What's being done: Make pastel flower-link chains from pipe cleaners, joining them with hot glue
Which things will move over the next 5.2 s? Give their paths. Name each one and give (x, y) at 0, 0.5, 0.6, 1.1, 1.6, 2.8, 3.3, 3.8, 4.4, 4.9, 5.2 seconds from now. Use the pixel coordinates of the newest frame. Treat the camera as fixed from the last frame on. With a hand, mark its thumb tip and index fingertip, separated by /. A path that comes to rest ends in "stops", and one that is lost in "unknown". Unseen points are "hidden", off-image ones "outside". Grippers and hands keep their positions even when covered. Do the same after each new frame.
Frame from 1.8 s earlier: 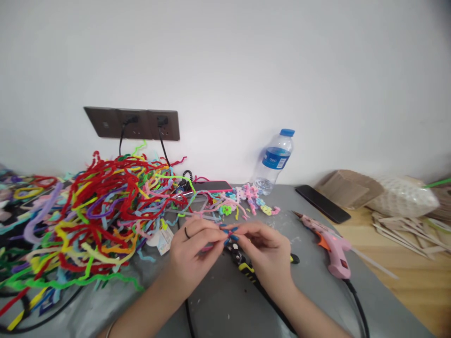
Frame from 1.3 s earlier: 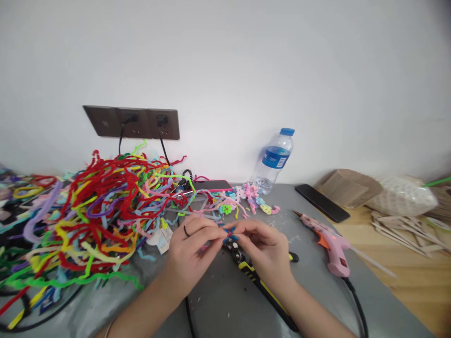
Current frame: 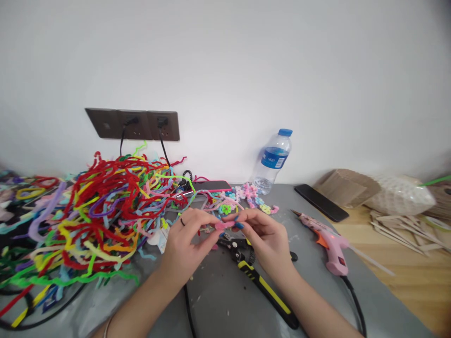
short folded pink pipe cleaner: (225, 225) (226, 224) (226, 223) (225, 223) (224, 221) (222, 225) (220, 225) (216, 222) (217, 223) (217, 222) (216, 227)
short folded pink pipe cleaner: (210, 248) (210, 248) (210, 248) (210, 248) (210, 248) (210, 248) (210, 248) (211, 245) (214, 230) (211, 213) (216, 219)
left hand: (219, 225)/(220, 225) (219, 226)/(218, 230) (217, 226)/(218, 229) (216, 223)/(218, 226) (213, 220)/(217, 224) (218, 225)/(220, 227) (212, 225)/(215, 226) (201, 245)/(204, 248) (206, 230)/(214, 226) (203, 215)/(207, 212) (212, 218)/(211, 216)
right hand: (237, 220)/(235, 225) (233, 221)/(232, 221) (232, 221)/(233, 223) (231, 223)/(232, 222) (230, 225)/(231, 220) (223, 227)/(221, 228) (227, 223)/(225, 223) (227, 226)/(225, 223) (224, 227)/(224, 227) (227, 222)/(227, 221) (222, 227)/(225, 227)

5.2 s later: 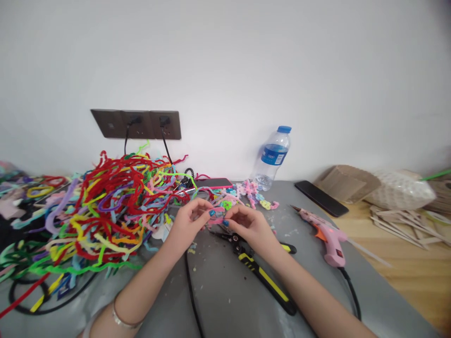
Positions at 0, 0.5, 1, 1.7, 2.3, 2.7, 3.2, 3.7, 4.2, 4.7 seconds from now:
short folded pink pipe cleaner: (217, 222) (220, 220) (223, 222) (223, 222) (222, 223) (223, 223) (224, 222) (223, 222) (223, 221) (224, 215)
short folded pink pipe cleaner: (217, 213) (219, 213) (221, 215) (221, 217) (222, 216) (222, 217) (223, 216) (222, 217) (222, 217) (223, 222)
left hand: (213, 214)/(213, 212) (215, 215)/(214, 212) (220, 218)/(216, 215) (222, 219)/(217, 216) (223, 215)/(219, 217) (223, 216)/(220, 221) (222, 216)/(221, 222) (221, 215)/(221, 217) (219, 216)/(216, 218) (221, 216)/(218, 214)
right hand: (223, 222)/(226, 222) (223, 219)/(227, 219) (226, 216)/(225, 214) (225, 217)/(228, 221) (226, 215)/(229, 219) (224, 215)/(227, 217) (226, 213)/(227, 216) stops

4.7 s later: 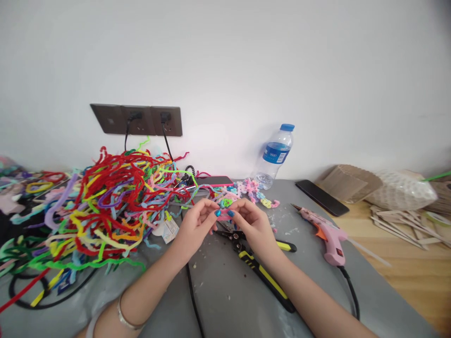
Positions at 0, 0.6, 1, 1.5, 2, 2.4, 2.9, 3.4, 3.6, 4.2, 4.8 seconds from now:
short folded pink pipe cleaner: (225, 212) (226, 208) (225, 207) (225, 204) (224, 206) (225, 207) (225, 207) (225, 206) (219, 217) (217, 244) (215, 250)
short folded pink pipe cleaner: (224, 219) (227, 218) (227, 217) (225, 214) (227, 217) (227, 216) (227, 216) (223, 216) (214, 220) (217, 260) (215, 260)
left hand: (222, 213)/(219, 211) (219, 218)/(219, 210) (218, 218)/(219, 207) (213, 214)/(216, 203) (216, 214)/(217, 203) (214, 213)/(216, 203) (213, 213)/(216, 203) (211, 213)/(210, 208) (206, 214)/(209, 214) (208, 259)/(207, 257) (201, 246)/(205, 248)
right hand: (230, 209)/(230, 212) (232, 208)/(233, 209) (233, 208)/(231, 207) (234, 205)/(234, 207) (234, 206)/(234, 208) (236, 205)/(234, 207) (235, 206)/(234, 207) (235, 205)/(234, 207) (225, 217)/(226, 220) (225, 241)/(220, 244) (227, 246)/(223, 252)

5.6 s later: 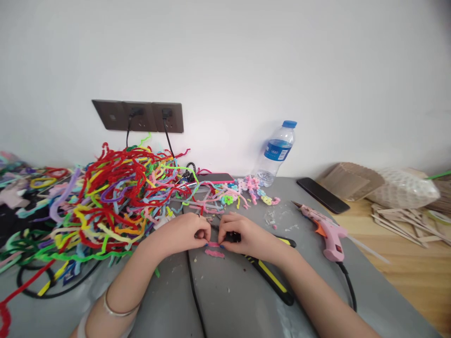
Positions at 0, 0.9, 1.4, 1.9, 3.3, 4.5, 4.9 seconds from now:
long pale pink pipe cleaner: hidden (210, 194) (210, 194) (211, 196) (220, 191) stops
left hand: (200, 241)/(203, 245) (195, 208)/(205, 202) (195, 209)/(204, 208) (195, 208)/(205, 209) (202, 200)/(205, 196) (202, 200)/(198, 204) (211, 203)/(205, 205)
right hand: (224, 243)/(220, 248) (238, 209)/(230, 204) (238, 208)/(234, 198) (244, 204)/(237, 201) (250, 195)/(241, 194) (250, 192)/(244, 190) (241, 197)/(234, 191)

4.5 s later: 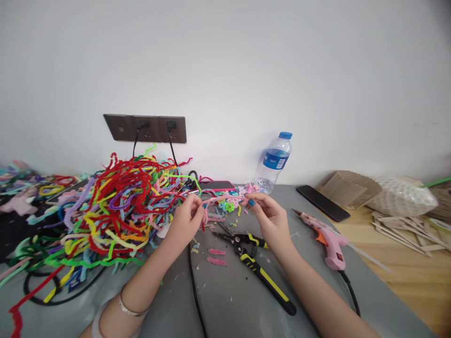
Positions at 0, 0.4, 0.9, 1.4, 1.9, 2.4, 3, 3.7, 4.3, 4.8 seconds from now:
left hand: (204, 207)/(200, 211) (213, 210)/(208, 212) (209, 213)/(210, 210) (173, 200)/(183, 191) (166, 195)/(173, 195) (159, 183)/(159, 181) (157, 180)/(155, 177) (177, 192)/(181, 188) (173, 194)/(177, 180) (166, 186)/(165, 177)
right hand: (250, 200)/(244, 198) (242, 205)/(235, 199) (249, 203)/(240, 196) (244, 209)/(239, 195) (243, 209)/(240, 195) (245, 208)/(240, 195) (244, 208)/(240, 195) (242, 209)/(237, 198) (176, 190)/(173, 191) (183, 186)/(177, 184)

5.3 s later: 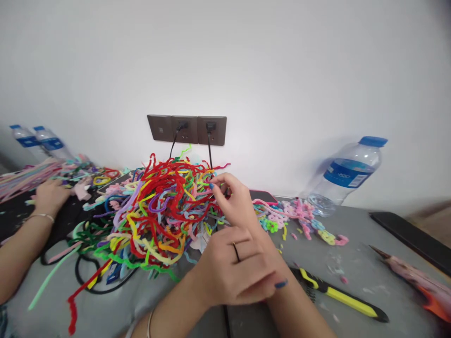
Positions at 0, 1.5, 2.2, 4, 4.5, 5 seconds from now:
wavy pink pipe cleaner: hidden (214, 182) (258, 247) hidden hidden hidden
left hand: (281, 272)/(279, 274) (206, 203)/(210, 200) (213, 199)/(221, 197) unknown
right hand: (215, 186)/(210, 186) (215, 180)/(217, 183) (257, 243)/(250, 245) (221, 184)/(205, 179) (207, 194)/(201, 189) (212, 186)/(206, 186)

